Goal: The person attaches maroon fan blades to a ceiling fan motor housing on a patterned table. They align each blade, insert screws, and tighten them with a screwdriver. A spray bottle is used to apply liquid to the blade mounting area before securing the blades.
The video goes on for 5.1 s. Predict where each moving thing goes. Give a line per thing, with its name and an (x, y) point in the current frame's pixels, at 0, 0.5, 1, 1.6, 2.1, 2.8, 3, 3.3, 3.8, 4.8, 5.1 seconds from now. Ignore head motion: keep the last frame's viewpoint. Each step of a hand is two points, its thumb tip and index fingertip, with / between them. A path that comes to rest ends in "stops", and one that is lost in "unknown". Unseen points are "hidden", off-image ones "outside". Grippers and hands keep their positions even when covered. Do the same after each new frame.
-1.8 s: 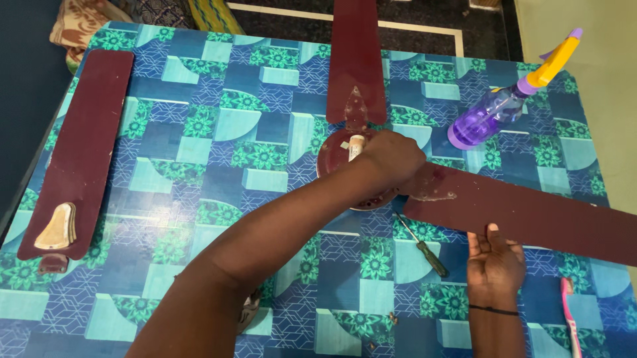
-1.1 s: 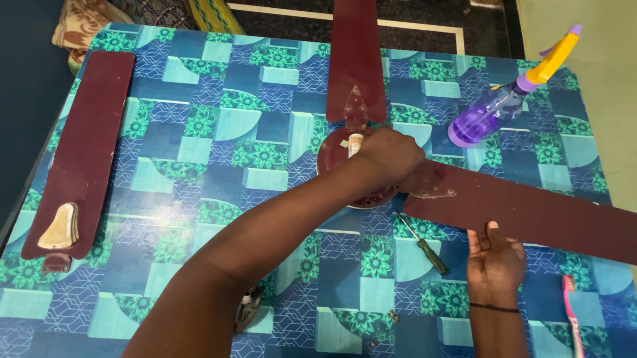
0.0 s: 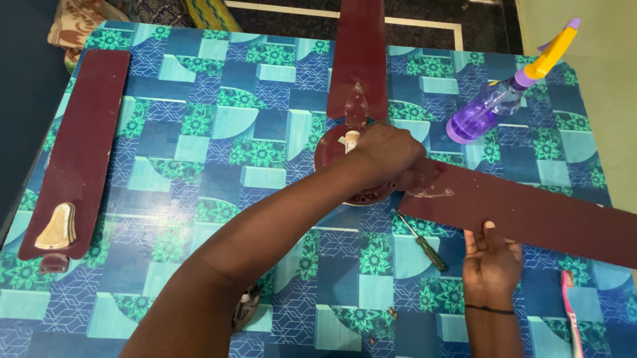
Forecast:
maroon fan blade: (525, 215) (521, 224) (518, 231) (526, 215) (527, 214) (528, 215) (528, 216) (526, 216) (515, 218) stops
left hand: (404, 184)/(404, 167) (408, 184)/(407, 164) (399, 185)/(402, 165) (407, 166)/(405, 154) (403, 155)/(401, 154) (399, 171)/(396, 161) (400, 171)/(399, 160) (399, 170)/(399, 161) (398, 169)/(398, 162) (403, 161)/(400, 153) (401, 163)/(399, 154)
right hand: (490, 223)/(497, 218) (488, 231)/(495, 223) (485, 237)/(491, 234) (493, 221)/(500, 220) (494, 219)/(502, 216) (496, 220)/(504, 220) (495, 223)/(504, 222) (492, 223)/(502, 219) (484, 223)/(483, 214) (410, 175)/(408, 165) (406, 168)/(410, 161)

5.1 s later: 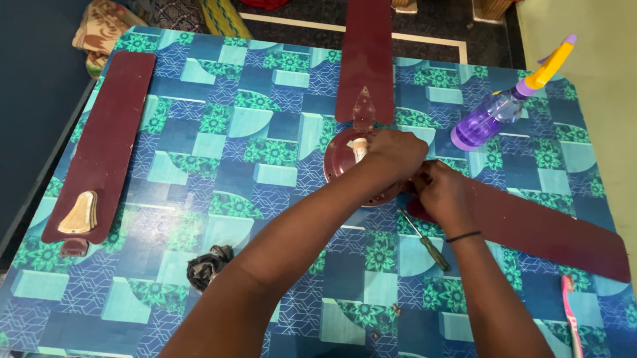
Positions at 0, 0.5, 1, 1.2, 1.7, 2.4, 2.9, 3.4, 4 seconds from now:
maroon fan motor housing with attached blade: (356, 157) (356, 157) (370, 168) (370, 168) (379, 171) (384, 172) (382, 177) stops
maroon fan blade: (520, 224) (522, 226) (538, 234) (482, 218) (481, 205) (489, 207) (486, 210) stops
left hand: (408, 168)/(406, 161) (416, 156)/(416, 138) (403, 112)/(406, 97) (396, 119)/(404, 107) (388, 143)/(387, 134) (389, 149)/(384, 135) (391, 151)/(384, 140) (391, 155)/(386, 144) (392, 156)/(386, 147)
right hand: (413, 174)/(417, 167) (411, 179)/(411, 173) (422, 179)/(418, 175) (425, 175)/(422, 170) (428, 170)/(424, 167) (435, 166)/(429, 164) (423, 169)/(420, 164) (420, 169)/(418, 165) (415, 173)/(412, 167)

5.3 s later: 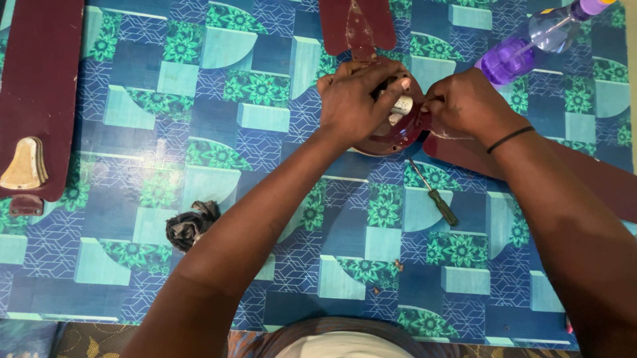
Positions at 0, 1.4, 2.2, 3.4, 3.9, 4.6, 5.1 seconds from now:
maroon fan blade: (562, 171) (564, 172) (567, 174) (567, 176) (569, 177) (553, 181) (553, 181)
right hand: (429, 104)/(430, 101) (430, 105)/(427, 101) (431, 104)/(431, 95) (426, 110)/(427, 103) (429, 107)/(429, 102) (431, 110)/(437, 102) (439, 210)/(446, 201)

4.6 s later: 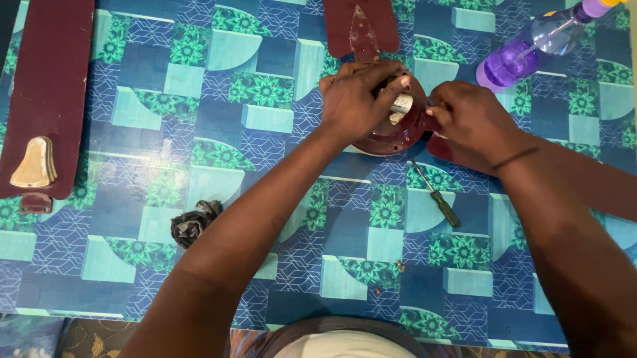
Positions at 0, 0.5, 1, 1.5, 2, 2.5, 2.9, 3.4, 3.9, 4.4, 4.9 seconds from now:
green-handled screwdriver: (436, 196) (437, 195) (528, 144) (486, 81) (472, 71) (470, 71) (461, 74) stops
right hand: (432, 112)/(438, 104) (441, 211)/(449, 202) (540, 150)/(561, 138) (497, 80)/(512, 52) (486, 66)/(496, 41) (472, 64)/(488, 47) (462, 61)/(481, 53) (463, 79)/(482, 50) (461, 78)/(497, 56) (469, 77)/(487, 62) (462, 67)/(492, 59)

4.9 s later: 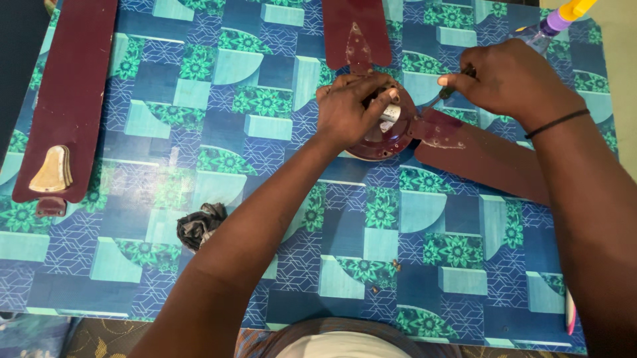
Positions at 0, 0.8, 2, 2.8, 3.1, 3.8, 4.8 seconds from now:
right hand: (443, 83)/(469, 75) (455, 87)/(463, 76) (451, 78)/(454, 75) (448, 81)/(457, 78) (447, 82)/(458, 78) (445, 82)/(459, 76) (452, 80)/(464, 80)

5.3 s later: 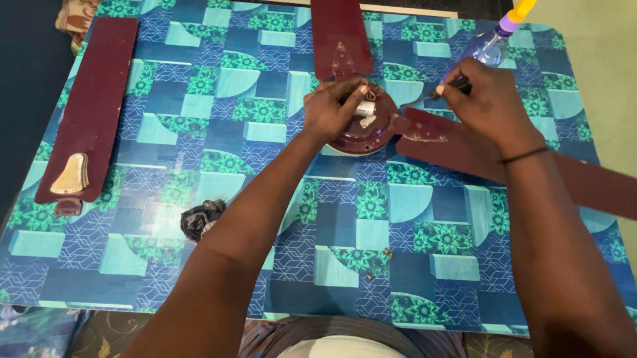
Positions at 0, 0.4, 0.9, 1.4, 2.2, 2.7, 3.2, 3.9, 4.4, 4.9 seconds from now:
maroon fan blade: (494, 158) (494, 158) (494, 158) (494, 158) (494, 158) (513, 147) (470, 90) (434, 36) (388, 24) (350, 22)
green-handled screwdriver: (436, 94) (429, 143) (411, 189) (406, 192) stops
purple spray bottle with yellow nozzle: (485, 52) (485, 52) (485, 52) (485, 52) (483, 58) (522, 15) (564, 58) (548, 104) (528, 115) (513, 107)
left hand: (365, 91)/(363, 82) (366, 92)/(363, 82) (368, 92)/(365, 82) (365, 94)/(361, 84) (364, 96)/(360, 84) (366, 92)/(361, 83) (371, 101)/(357, 85) (385, 105)/(357, 96) (389, 101)/(366, 95) (392, 99)/(368, 91)
right hand: (440, 89)/(450, 83) (437, 153)/(434, 137) (421, 198)/(419, 188) (450, 160)/(449, 157) (457, 69)/(506, 41) (505, 35)/outside (532, 81)/(593, 37) (522, 116)/(562, 92) (507, 124)/(547, 102) (493, 115)/(534, 90)

